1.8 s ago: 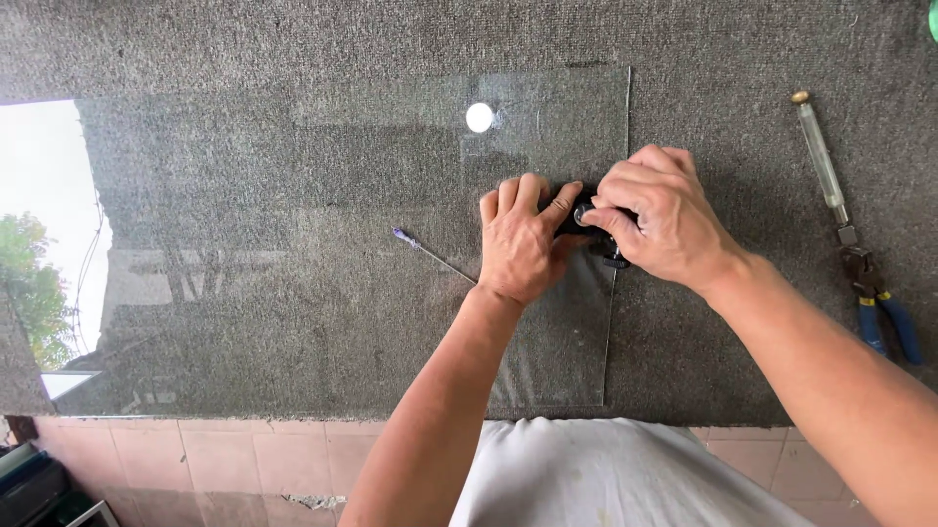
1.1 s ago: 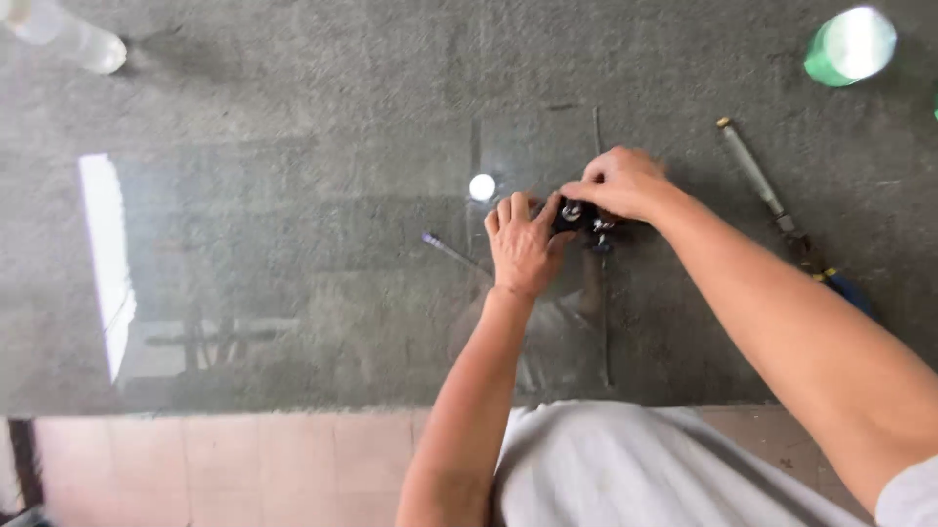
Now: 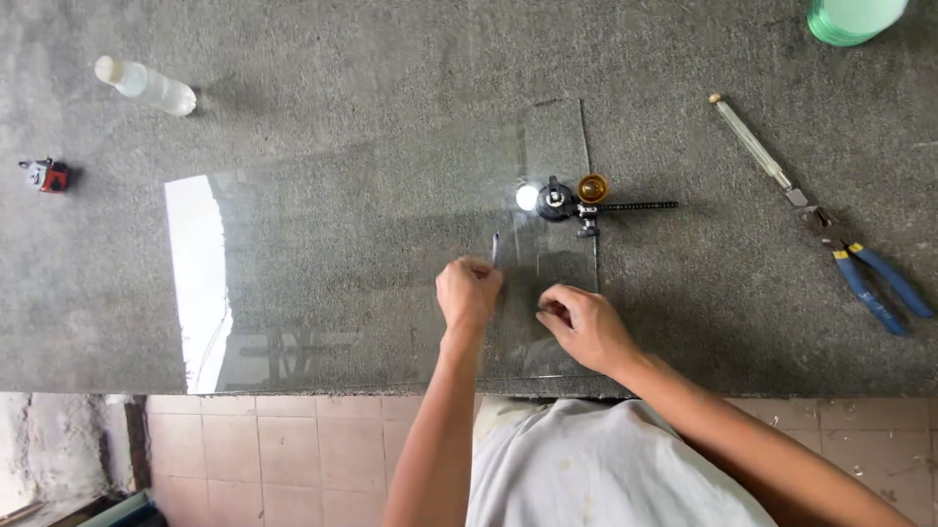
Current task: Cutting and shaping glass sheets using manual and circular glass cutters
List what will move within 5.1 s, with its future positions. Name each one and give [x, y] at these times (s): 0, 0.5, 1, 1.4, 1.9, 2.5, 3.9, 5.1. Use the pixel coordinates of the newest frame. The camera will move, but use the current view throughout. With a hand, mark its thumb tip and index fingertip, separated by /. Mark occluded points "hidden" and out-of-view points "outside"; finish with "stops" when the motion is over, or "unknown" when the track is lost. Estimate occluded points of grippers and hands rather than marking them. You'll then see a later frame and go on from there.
black circular glass cutter with amber cap: [582, 202] [582, 202] [582, 202] [582, 202] [582, 202] [582, 202] [593, 201] [546, 223]
thin purple-tipped swab stick: [494, 255] [571, 276] [592, 254] [532, 261] [544, 167] [619, 183] [431, 214] [431, 214]
left hand: [488, 278]/[490, 273] [557, 295]/[545, 286] [428, 278]/[391, 261] [416, 231]/[378, 221] [416, 232]/[376, 220] [415, 228]/[376, 216] stops
right hand: [540, 313]/[539, 308] [586, 308]/[582, 308] [597, 257]/[593, 262] [554, 281]/[558, 286] [573, 167]/[574, 177] [641, 178]/[635, 184] [630, 195]/[634, 189] [549, 252]/[566, 265]

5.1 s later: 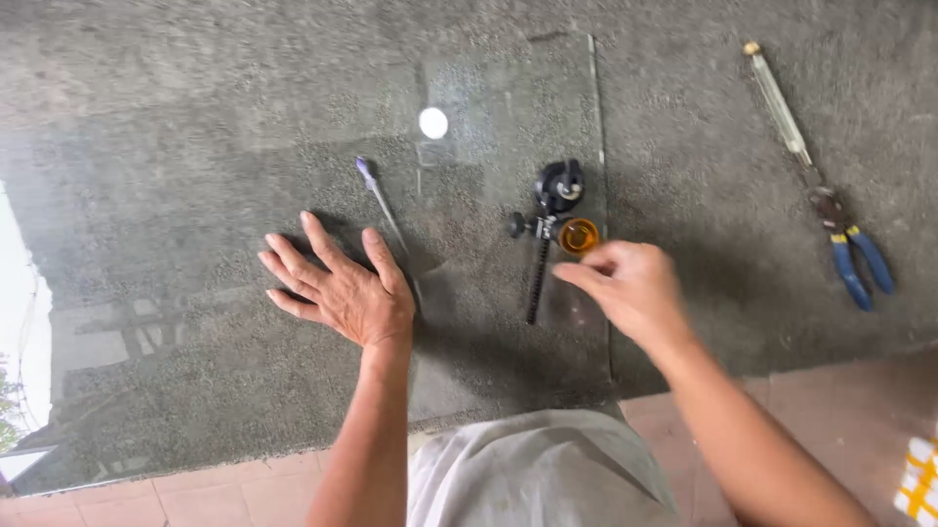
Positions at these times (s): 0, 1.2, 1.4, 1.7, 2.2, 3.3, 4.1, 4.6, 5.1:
black circular glass cutter with amber cap: [555, 224] [510, 264] [544, 185] [589, 152] [608, 189] [576, 210] [496, 320] [472, 316] [490, 321]
pen-style glass cutter with brass end: [781, 110] [781, 110] [781, 110] [781, 110] [781, 110] [781, 110] [755, 114] [608, 197] [691, 152]
left hand: [373, 232]/[307, 218] [373, 235]/[303, 220] [371, 235]/[305, 223] [370, 234]/[304, 221] [375, 233]/[306, 221] [566, 226]/[556, 172] [511, 364]/[497, 347] [487, 363]/[473, 341] [516, 364]/[497, 342]
right hand: [564, 265]/[587, 282] [518, 255]/[476, 200] [493, 185]/[498, 80] [589, 114]/[649, 35] [643, 195]/[705, 149] [553, 203]/[565, 181] [775, 155]/[790, 157] [656, 222]/[651, 219] [723, 197]/[733, 188]

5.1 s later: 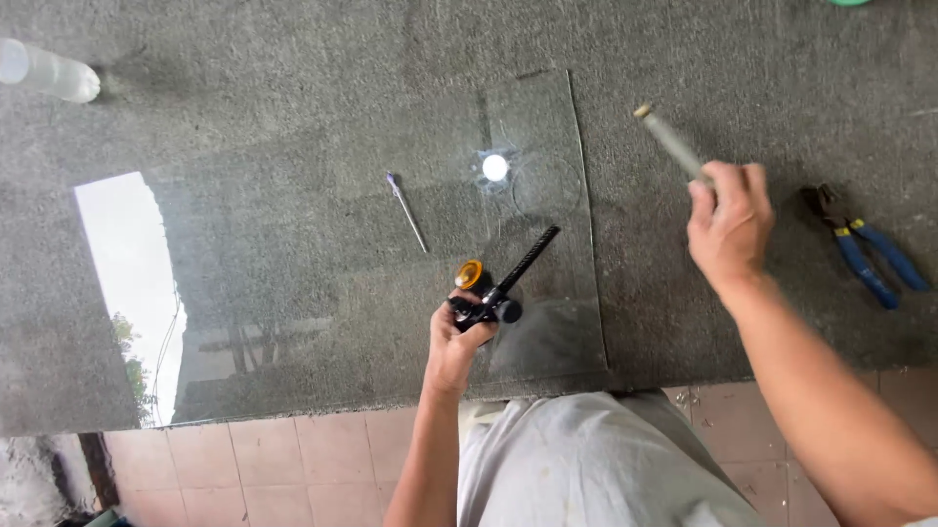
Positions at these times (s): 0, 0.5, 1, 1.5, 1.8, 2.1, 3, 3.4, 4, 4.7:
black circular glass cutter with amber cap: [487, 294] [589, 283] [585, 263] [584, 279] [578, 275] [580, 277] [597, 275] [598, 266] [591, 259] [584, 263]
pen-style glass cutter with brass end: [677, 149] [725, 135] stops
left hand: [501, 325]/[486, 306] [561, 298]/[569, 270] [568, 267]/[549, 233] [549, 278]/[544, 234] [548, 248]/[542, 231] [547, 252]/[539, 235] [561, 264]/[539, 228] [557, 265]/[546, 227] [565, 270]/[544, 235] [568, 282]/[544, 237]
right hand: [696, 183]/[702, 173] [642, 247]/[650, 270] [655, 250]/[655, 250] [669, 264]/[668, 260] [668, 264]/[667, 263] [672, 262]/[672, 264] [671, 250]/[676, 249] [667, 242]/[670, 240] [648, 245]/[660, 232] [572, 258]/[578, 232]

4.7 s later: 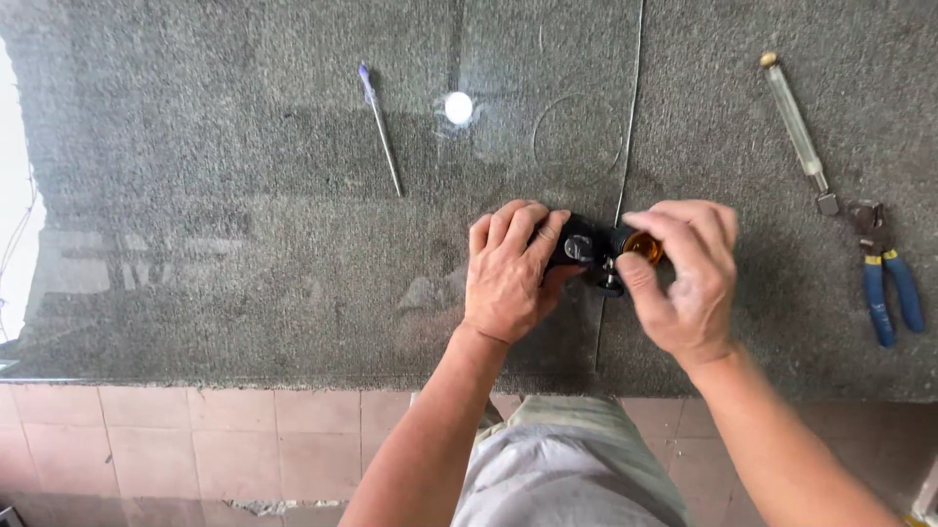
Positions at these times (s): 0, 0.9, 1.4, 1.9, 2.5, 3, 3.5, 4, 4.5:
black circular glass cutter with amber cap: [608, 256] [595, 253] [611, 245] [617, 213] [601, 208] [629, 241] [579, 283] [553, 254] [554, 245]
left hand: [577, 274]/[565, 212] [581, 271]/[567, 211] [384, 204]/[314, 177] [337, 133]/[241, 122] [352, 136]/[240, 125] [363, 138]/[254, 122] [363, 140]/[257, 118] [352, 139]/[240, 127] [342, 142]/[223, 128]
right hand: [621, 255]/[628, 219] [578, 220]/[607, 237] [748, 246]/[738, 257] [681, 110]/[684, 134] [626, 91]/[634, 97] [715, 196]/[726, 200] [570, 357]/[583, 369] [532, 319]/[544, 329] [512, 296]/[511, 290]

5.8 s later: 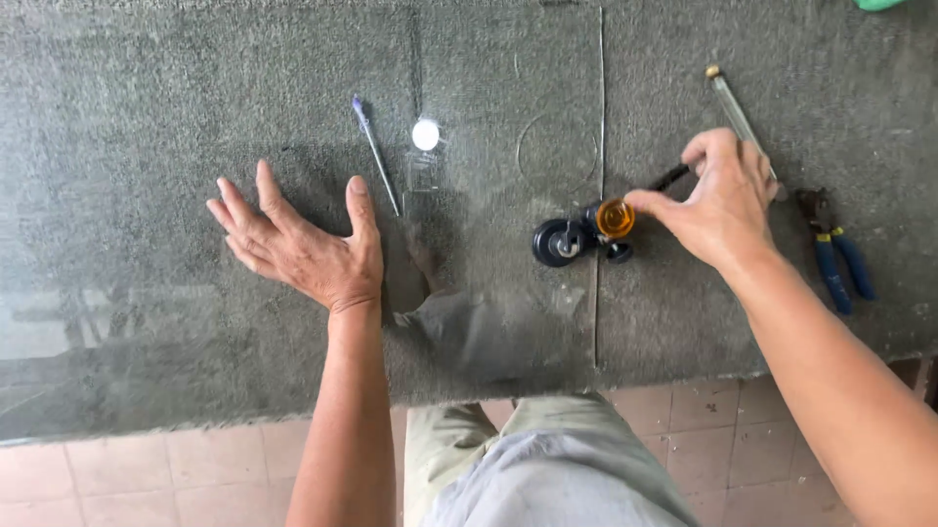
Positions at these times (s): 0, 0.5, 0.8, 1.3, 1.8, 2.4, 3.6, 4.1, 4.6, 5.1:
black circular glass cutter with amber cap: [598, 230] [590, 246] [602, 254] [590, 369] [473, 333] [553, 358] [617, 332] [600, 329] [594, 332] [608, 329]
pen-style glass cutter with brass end: [737, 120] [737, 120] [737, 120] [731, 133] [602, 249] [718, 198] [730, 191] stops
left hand: [359, 176]/[261, 161] [589, 271]/[569, 222] [573, 274]/[571, 234] [548, 387]/[548, 369] [467, 350]/[444, 332] [521, 367]/[516, 347] [562, 350]/[561, 302] [559, 333]/[552, 295] [545, 316]/[552, 293] [550, 347]/[556, 298]
right hand: [635, 190]/[696, 153] [562, 260]/[581, 228] [573, 261]/[598, 231] [738, 168]/[757, 171] [647, 277]/[651, 274] [728, 247]/[743, 239] [665, 330]/[668, 329] [674, 338]/[666, 332] [668, 338]/[657, 334] [676, 324]/[664, 317]

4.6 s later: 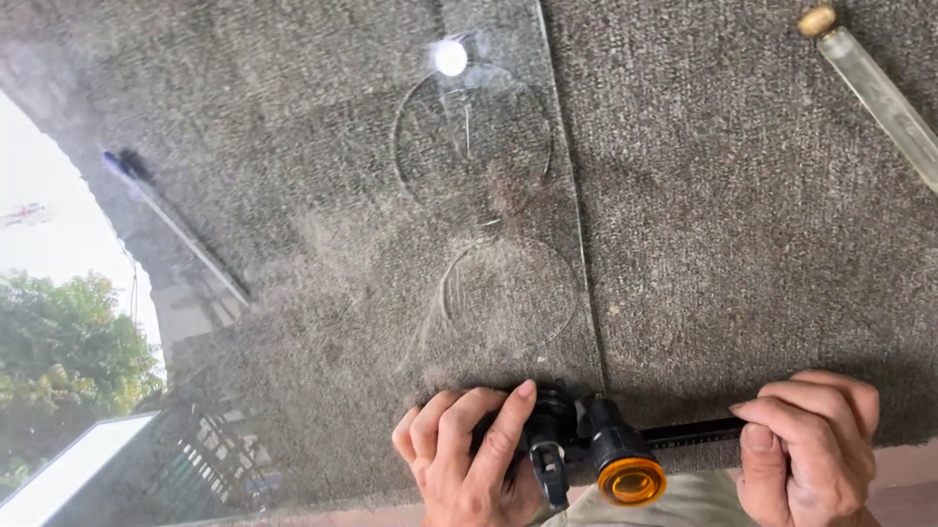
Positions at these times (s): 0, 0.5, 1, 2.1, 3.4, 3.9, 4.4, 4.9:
black circular glass cutter with amber cap: [604, 451] [616, 467] outside outside stops
thin purple-tipped swab stick: [176, 228] [176, 228] [176, 228] [176, 228] outside hidden hidden hidden
left hand: [516, 428]/[527, 384] [540, 458]/[534, 392] [563, 453]/[538, 399] outside outside [892, 316]/[759, 241] [916, 410]/[869, 361] outside
right hand: [759, 425]/[742, 402] [769, 423]/[749, 395] outside [422, 370]/[462, 371] outside outside outside outside

